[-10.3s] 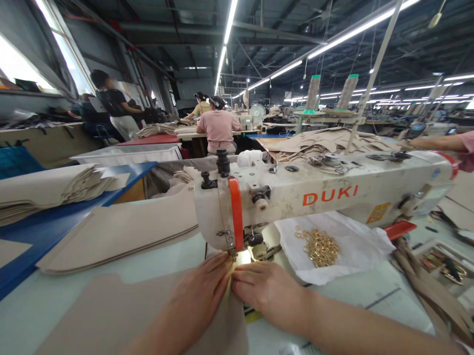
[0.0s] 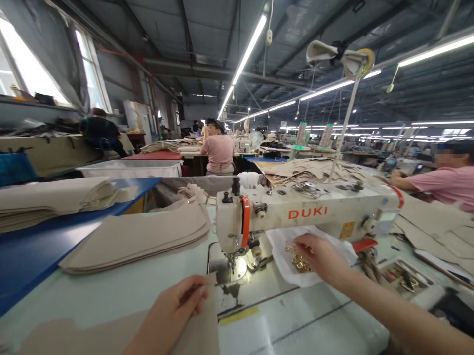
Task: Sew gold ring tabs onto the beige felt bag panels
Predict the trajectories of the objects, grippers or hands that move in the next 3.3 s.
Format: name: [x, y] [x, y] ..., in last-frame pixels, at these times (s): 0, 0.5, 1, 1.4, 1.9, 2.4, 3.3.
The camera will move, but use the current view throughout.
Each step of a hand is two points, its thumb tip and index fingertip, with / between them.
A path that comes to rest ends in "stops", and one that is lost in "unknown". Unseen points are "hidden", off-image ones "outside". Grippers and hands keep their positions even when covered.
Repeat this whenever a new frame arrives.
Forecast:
beige felt panel: [118, 333] [149, 327] [157, 319] outside outside stops
gold ring: hidden hidden [303, 257] [236, 297] [215, 297] [216, 291] [211, 310]
left hand: [205, 290]/[209, 291] [204, 289]/[206, 288] [204, 291]/[206, 290] [206, 301]/[208, 305] [208, 303]/[207, 308] [203, 304]/[207, 314] [212, 304]/[208, 302]
right hand: [299, 249]/[291, 252] [290, 244]/[288, 250] [291, 255]/[287, 257] [243, 300]/[236, 313] [213, 301]/[217, 299] [218, 297]/[219, 281] [207, 313]/[214, 308]

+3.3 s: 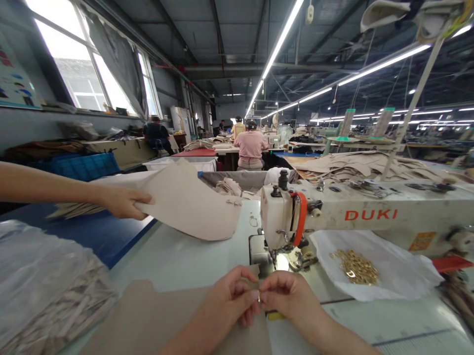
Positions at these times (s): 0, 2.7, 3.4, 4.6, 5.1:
beige felt panel: [174, 321] [174, 321] [174, 321] [185, 321] [186, 324]
gold ring: [259, 297] hidden [260, 289] [267, 287] [269, 281]
small beige fabric tab: [253, 274] hidden [253, 276] [265, 278] [268, 274]
left hand: [260, 292]/[255, 288] [265, 303]/[261, 301] [259, 294]/[260, 299] [255, 292]/[261, 272] [263, 283]/[270, 287]
right hand: [257, 299]/[261, 295] [236, 278]/[239, 283] [262, 294]/[260, 296] [269, 288]/[272, 289] [272, 285]/[273, 288]

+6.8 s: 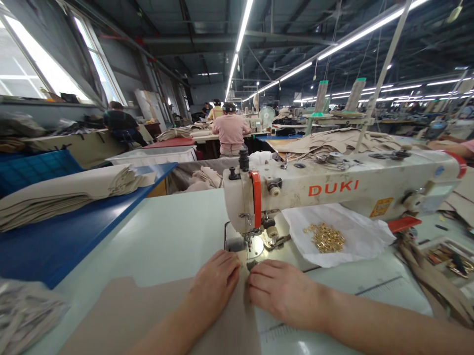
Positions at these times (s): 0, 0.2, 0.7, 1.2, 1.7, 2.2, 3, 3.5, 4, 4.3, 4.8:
beige felt panel: [159, 318] [162, 314] [163, 315] [165, 313] [166, 313] [161, 317] [184, 279] [184, 279] [179, 289] [180, 286] [180, 280]
left hand: [236, 265]/[241, 274] [237, 265]/[241, 274] [239, 265]/[242, 273] [244, 264]/[246, 272] [246, 264]/[246, 274] [241, 268]/[247, 274] [247, 244]/[252, 250] [245, 245]/[252, 249] [240, 260]/[253, 253] [242, 261]/[252, 254] [242, 256]/[251, 248]
right hand: [253, 302]/[253, 300] [260, 308]/[264, 308] [246, 306]/[249, 304] [247, 309]/[247, 305] [247, 301]/[245, 294] [248, 292]/[245, 285] [255, 267]/[251, 262] [254, 267]/[253, 264] [252, 280]/[256, 278] [252, 279]/[255, 276] [252, 274]/[254, 271]

